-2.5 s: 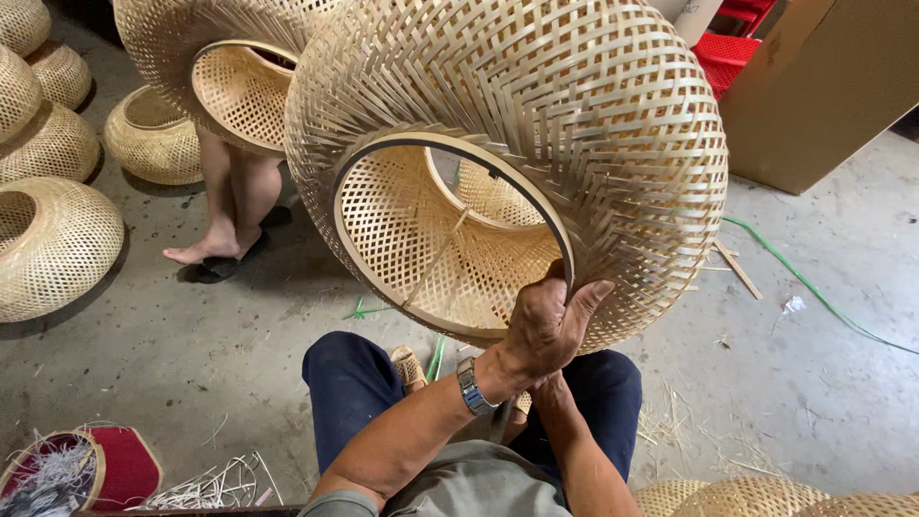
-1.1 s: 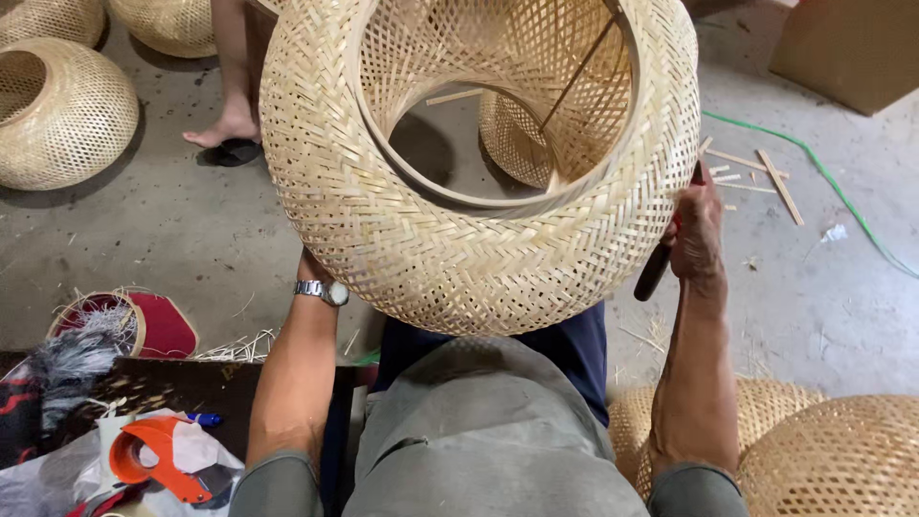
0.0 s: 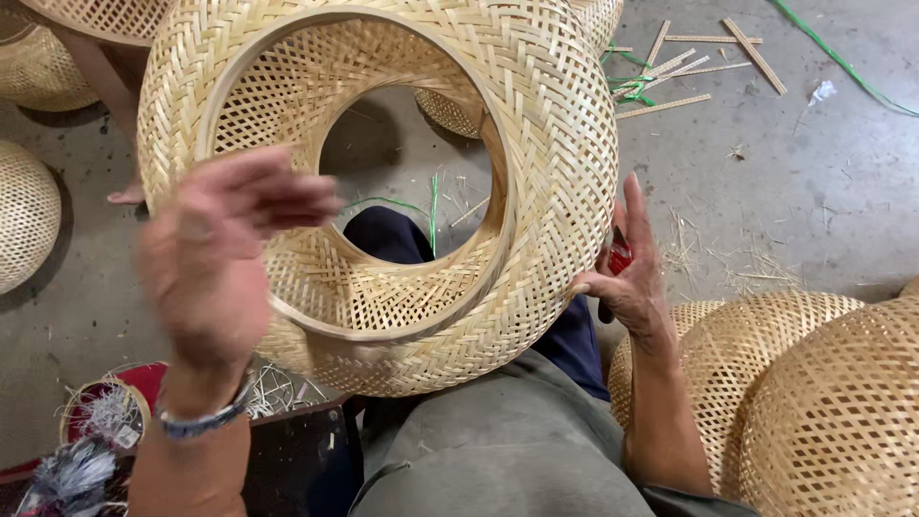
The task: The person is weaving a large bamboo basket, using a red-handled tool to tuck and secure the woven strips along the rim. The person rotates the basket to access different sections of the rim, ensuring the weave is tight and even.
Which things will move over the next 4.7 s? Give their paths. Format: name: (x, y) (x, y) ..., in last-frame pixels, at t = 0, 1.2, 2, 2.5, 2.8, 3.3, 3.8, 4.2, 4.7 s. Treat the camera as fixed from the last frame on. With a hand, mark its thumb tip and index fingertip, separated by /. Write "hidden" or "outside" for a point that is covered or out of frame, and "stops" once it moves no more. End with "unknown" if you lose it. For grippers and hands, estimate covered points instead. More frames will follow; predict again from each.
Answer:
large woven bamboo basket: (376, 180) (202, 109) (180, 127) (182, 125) (207, 125) (198, 125) (205, 123) (207, 122) (207, 108)
red-collared knife tool with wooden handle: (616, 266) (511, 256) (562, 227) (513, 162) (511, 160) (547, 187) (554, 185) (541, 183) (547, 172)
left hand: (198, 233)/(270, 177) (353, 117)/(346, 90) (354, 170)/(338, 152) (361, 175)/(322, 133) (261, 125)/(296, 178) (326, 77)/(331, 119) (335, 83)/(359, 110) (345, 92)/(351, 114) (332, 78)/(358, 122)
right hand: (576, 284)/(633, 177) (473, 243)/(477, 184) (551, 162)/(532, 143) (455, 167)/(477, 89) (442, 181)/(476, 76) (471, 166)/(483, 89) (456, 166)/(445, 92) (451, 163)/(447, 82) (438, 186)/(444, 80)

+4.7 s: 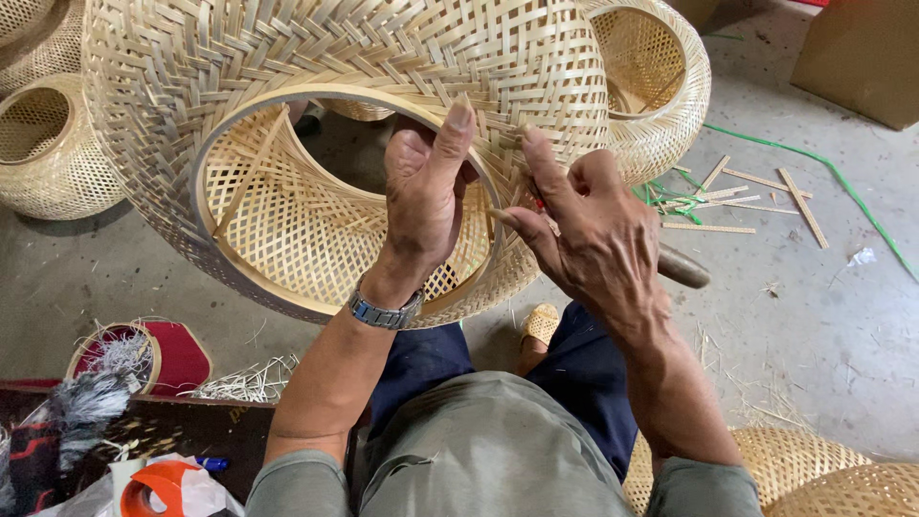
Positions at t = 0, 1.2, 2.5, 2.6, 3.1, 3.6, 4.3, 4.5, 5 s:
large woven bamboo basket: (345, 115) (359, 110) (419, 131) (417, 131) (426, 128) (364, 92) (364, 103) (371, 106) (385, 111)
red-collared knife tool with wooden handle: (610, 234) (611, 254) (676, 193) (676, 192) (688, 214) (625, 240) (583, 242) (599, 238) (615, 239)
left hand: (452, 114)/(460, 154) (450, 127)/(473, 164) (408, 98)/(454, 136) (409, 93)/(464, 124) (381, 89)/(416, 149) (454, 97)/(450, 127) (483, 148)/(490, 152) (489, 153)/(502, 154) (490, 158)/(499, 168)
right hand: (507, 224)/(538, 136) (509, 234)/(545, 147) (586, 198)/(656, 107) (589, 197)/(651, 109) (601, 207)/(667, 119) (577, 221)/(621, 165) (542, 210)/(564, 177) (549, 201)/(556, 176) (555, 212)/(554, 185)

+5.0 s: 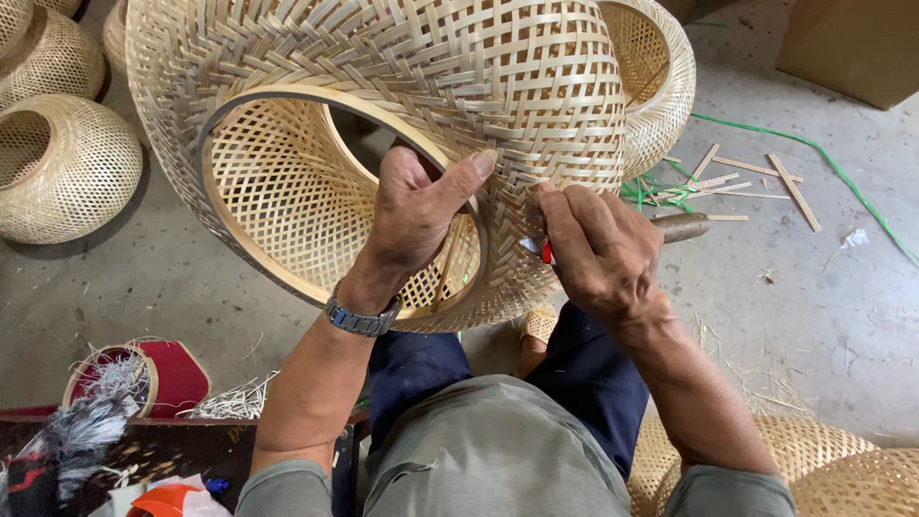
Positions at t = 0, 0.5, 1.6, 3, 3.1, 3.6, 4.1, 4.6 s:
large woven bamboo basket: (376, 122) (371, 125) (357, 138) (388, 164) (394, 161) (361, 130) (375, 140) (384, 140)
red-collared knife tool with wooden handle: (610, 238) (570, 250) (589, 223) (589, 256) (591, 258) (616, 241) (602, 251) (626, 259)
left hand: (482, 163)/(492, 173) (484, 162)/(490, 178) (498, 154)/(499, 178) (485, 149)/(490, 136) (495, 152)/(497, 137) (499, 173)/(472, 196) (477, 165)/(472, 144) (487, 175)/(485, 167)
right hand: (550, 214)/(548, 188) (547, 234)/(541, 193) (542, 203)/(549, 177) (539, 238)/(550, 207) (540, 243)/(552, 211) (564, 222)/(598, 175) (553, 227)/(583, 178) (573, 231)/(604, 189)

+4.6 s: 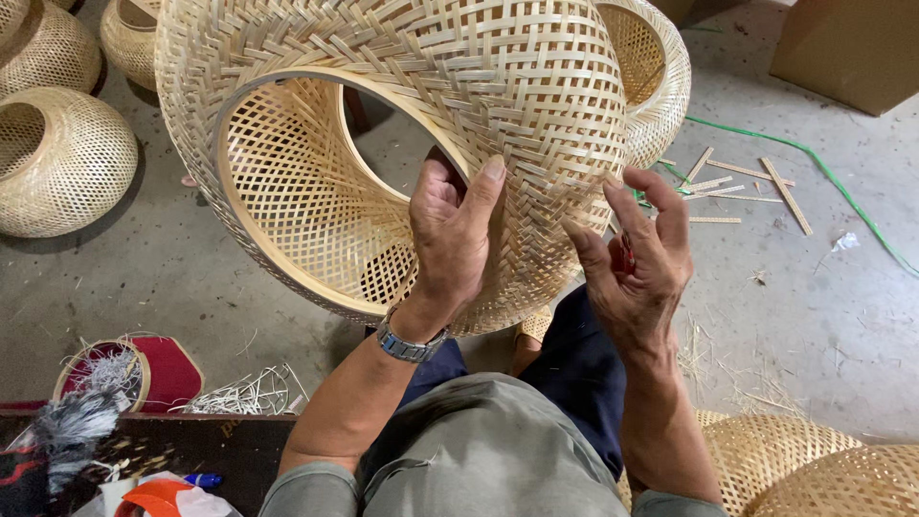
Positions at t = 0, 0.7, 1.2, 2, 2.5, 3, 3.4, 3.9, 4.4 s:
large woven bamboo basket: (391, 132) (393, 133) (393, 135) (402, 140) (401, 141) (403, 141) (419, 147) (432, 151) (410, 148)
red-collared knife tool with wooden handle: (626, 256) (640, 224) (634, 226) (588, 241) (621, 230) (637, 234) (626, 246) (618, 266) (616, 252)
left hand: (492, 169)/(490, 162) (505, 179)/(504, 173) (506, 183)/(506, 167) (508, 176)/(498, 179) (512, 172)/(507, 166) (513, 175)/(510, 163) (505, 165)/(505, 149) (512, 155)/(511, 148) (522, 170)/(521, 174)
right hand: (575, 227)/(605, 186) (568, 196)/(562, 171) (566, 200)/(559, 172) (549, 222)/(550, 193) (564, 197)/(567, 176) (565, 199)/(563, 177) (559, 217)/(557, 184) (556, 241)/(565, 204) (571, 222)/(591, 189)

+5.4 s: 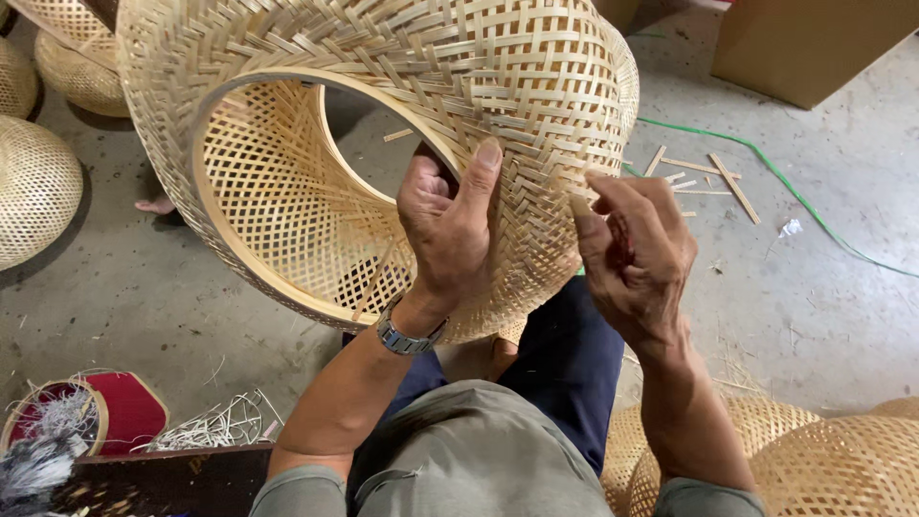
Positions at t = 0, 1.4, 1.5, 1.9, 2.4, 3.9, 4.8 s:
large woven bamboo basket: (370, 132) (298, 128) (294, 128) (294, 129) (295, 127) (337, 143) (306, 142)
red-collared knife tool with wooden handle: (620, 244) (570, 219) (569, 218) (577, 222) (570, 220) (656, 174) (640, 230)
left hand: (488, 156)/(481, 183) (466, 162)/(462, 135) (463, 156)/(463, 136) (464, 152)/(465, 137) (446, 150)/(461, 148) (457, 150)/(462, 154) (446, 135)/(440, 166)
right hand: (574, 211)/(594, 180) (501, 196)/(515, 123) (499, 197)/(509, 123) (496, 201)/(485, 135) (501, 202)/(486, 145) (532, 191)/(487, 154) (571, 133)/(589, 89)

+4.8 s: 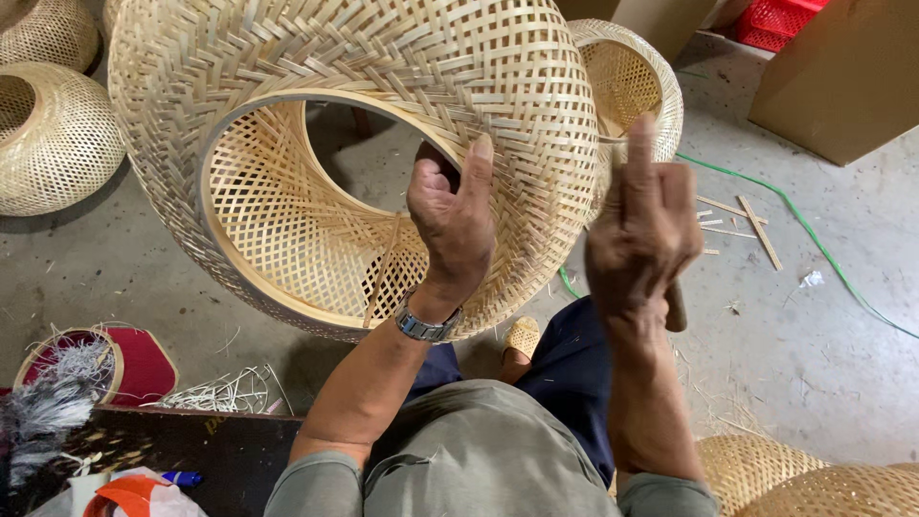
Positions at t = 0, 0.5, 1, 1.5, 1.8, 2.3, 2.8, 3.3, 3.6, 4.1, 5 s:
large woven bamboo basket: (353, 141) (361, 143) (356, 143) (359, 143) (358, 144) (357, 145) (359, 144) (377, 142) (383, 144) (373, 135) (401, 141)
red-collared knife tool with wooden handle: (663, 266) (597, 252) (605, 258) (590, 259) (561, 247) (569, 231) (566, 226) (585, 263) (588, 257) (593, 263) (605, 276)
left hand: (486, 151)/(476, 179) (493, 167)/(475, 151) (500, 182)/(479, 167) (502, 188)/(488, 171) (499, 184)/(485, 172) (503, 186)/(492, 173) (506, 189)/(485, 171) (499, 173)/(477, 155) (506, 173)/(472, 137) (479, 190)/(460, 176) (483, 155)/(484, 153)
right hand: (607, 164)/(630, 125) (531, 233)/(539, 169) (524, 248)/(519, 174) (526, 242)/(520, 180) (524, 228)/(530, 180) (526, 216)/(538, 174) (526, 216)/(535, 177) (519, 241)/(527, 185) (541, 235)/(578, 182) (542, 256)/(608, 183) (513, 246)/(550, 186)

